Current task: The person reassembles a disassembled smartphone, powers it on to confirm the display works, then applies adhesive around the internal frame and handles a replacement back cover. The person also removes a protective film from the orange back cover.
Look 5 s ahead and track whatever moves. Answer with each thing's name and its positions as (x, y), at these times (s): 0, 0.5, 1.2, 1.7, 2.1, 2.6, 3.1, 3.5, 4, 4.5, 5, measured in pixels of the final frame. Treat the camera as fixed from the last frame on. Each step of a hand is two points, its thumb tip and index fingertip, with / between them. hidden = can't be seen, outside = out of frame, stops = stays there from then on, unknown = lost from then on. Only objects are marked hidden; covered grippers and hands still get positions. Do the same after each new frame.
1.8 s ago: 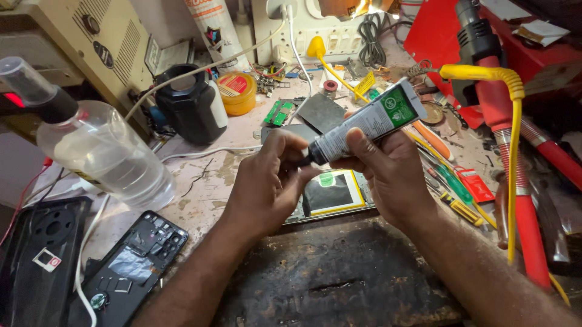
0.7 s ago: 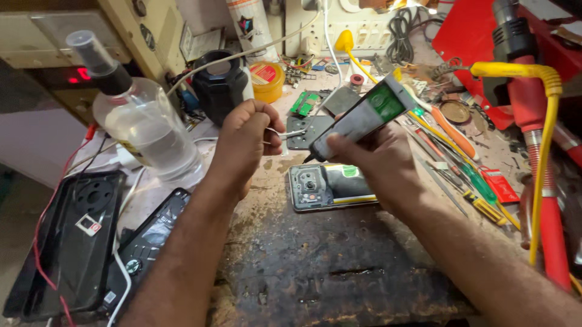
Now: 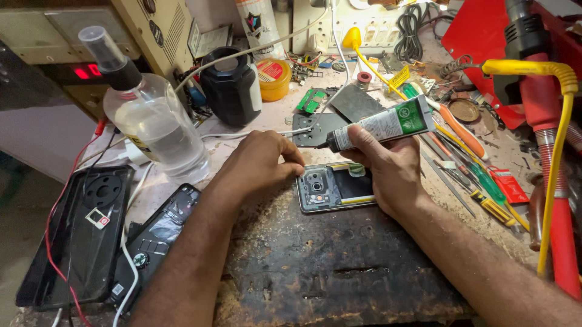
silver and green adhesive tube: (382, 125) (384, 126) (368, 134) (356, 141) (352, 142) (352, 147) (352, 151) (351, 156) (352, 159) (361, 156) (355, 157)
left hand: (301, 172)/(301, 165) (304, 162)/(296, 157) (299, 175)/(291, 149) (311, 224)/(292, 167) (311, 228)/(290, 167) (312, 226)/(290, 168) (308, 225)/(293, 166) stops
right hand: (355, 132)/(355, 131) (355, 133)/(354, 132) (342, 147)/(347, 138) (331, 154)/(333, 151) (330, 156)/(333, 155) (330, 158)/(329, 156) (332, 165)/(333, 161) (330, 172)/(333, 165) (332, 175)/(335, 167) (340, 170)/(342, 163) (336, 174)/(337, 165)

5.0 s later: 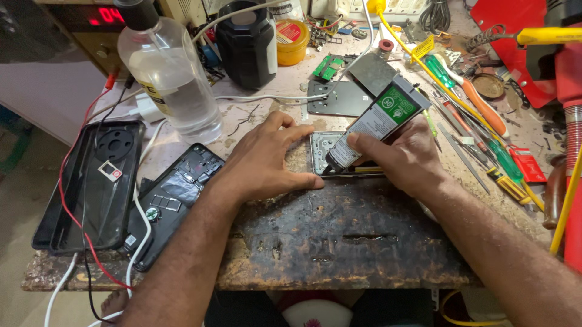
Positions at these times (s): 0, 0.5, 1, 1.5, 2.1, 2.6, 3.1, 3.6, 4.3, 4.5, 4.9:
silver and green adhesive tube: (376, 124) (389, 126) (402, 128) (417, 129) (430, 132) (444, 131) (443, 132) (454, 132) (474, 133) (480, 134) (491, 135)
left hand: (319, 191)/(312, 128) (318, 189)/(312, 128) (320, 190)/(312, 129) (320, 189)/(312, 129) (322, 190)/(314, 128) (321, 190)/(315, 127) (321, 189)/(319, 126) stops
right hand: (355, 140)/(357, 132) (366, 141)/(369, 131) (377, 144)/(381, 137) (387, 144)/(392, 138) (402, 146)/(407, 140) (411, 144)/(419, 137) (411, 146)/(418, 139) (421, 143)/(429, 137) (439, 146)/(448, 133) (445, 146)/(455, 135) (457, 148)/(460, 143)

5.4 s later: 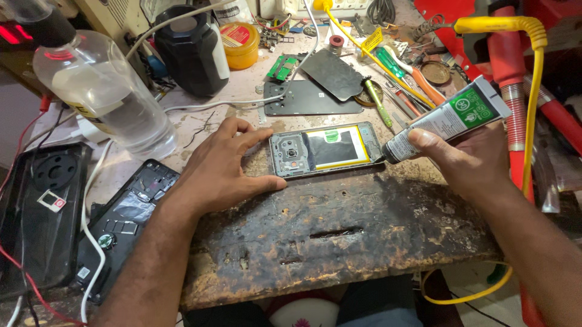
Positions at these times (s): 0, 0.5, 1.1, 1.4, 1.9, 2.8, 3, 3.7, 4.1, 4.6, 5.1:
silver and green adhesive tube: (446, 121) (459, 119) (457, 112) (455, 107) (450, 99) (435, 84) (434, 83) (328, 95) (319, 98) (318, 99) (326, 96)
right hand: (414, 134)/(419, 122) (425, 133)/(433, 128) (425, 125)/(429, 122) (423, 121)/(429, 118) (417, 112)/(425, 107) (407, 96)/(412, 94) (405, 94)/(410, 93) (306, 112)/(314, 112) (296, 112)/(301, 112) (294, 115)/(301, 114) (303, 111)/(311, 111)

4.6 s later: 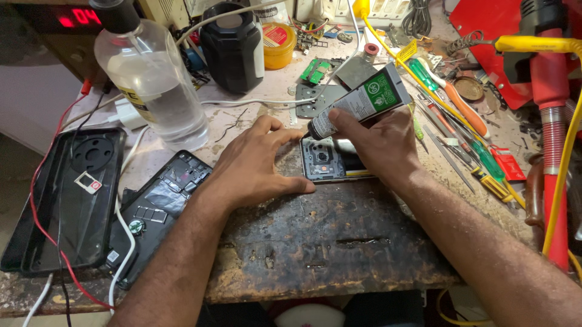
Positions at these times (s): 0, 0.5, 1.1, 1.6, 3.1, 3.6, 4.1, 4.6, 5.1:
silver and green adhesive tube: (359, 104) (368, 101) (365, 100) (382, 101) (426, 99) (440, 100) (455, 101) (471, 100) (453, 100)
right hand: (335, 117)/(340, 117) (344, 114)/(350, 115) (341, 113)/(348, 112) (357, 113)/(362, 109) (398, 109)/(400, 110) (410, 108)/(413, 107) (425, 109)/(430, 107) (442, 108)/(446, 104) (421, 109)/(428, 108)

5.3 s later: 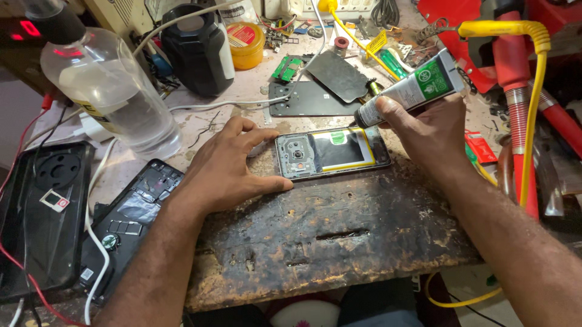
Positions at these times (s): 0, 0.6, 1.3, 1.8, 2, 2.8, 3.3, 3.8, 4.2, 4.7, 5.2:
silver and green adhesive tube: (409, 91) (411, 90) (440, 89) (432, 91) (439, 89) (367, 96) (334, 101) (326, 103) (326, 114) (325, 115) (337, 118)
right hand: (380, 103)/(386, 103) (384, 102)/(389, 102) (411, 102)/(416, 101) (403, 101)/(411, 97) (409, 102)/(413, 100) (341, 108)/(346, 104) (309, 116)/(317, 112) (301, 119)/(309, 119) (301, 132)/(309, 131) (301, 130)/(310, 132) (310, 133)/(317, 132)

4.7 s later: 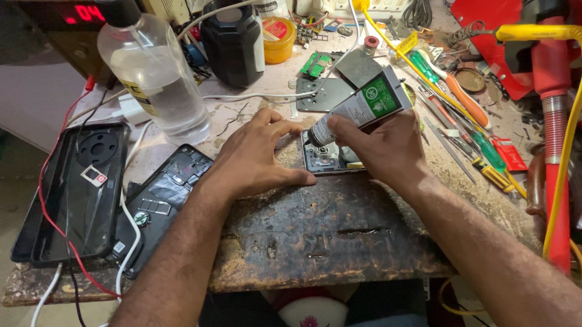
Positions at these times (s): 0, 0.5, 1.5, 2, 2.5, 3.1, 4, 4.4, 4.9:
silver and green adhesive tube: (358, 109) (371, 113) (371, 129) (396, 130) (419, 129) (451, 130) (487, 131) (491, 130) (499, 117)
right hand: (334, 122)/(341, 125) (342, 125)/(348, 125) (343, 146)/(350, 144) (364, 145)/(371, 141) (386, 145)/(392, 139) (412, 142)/(433, 112) (453, 140)/(460, 135) (452, 140)/(463, 132) (461, 128)/(471, 123)

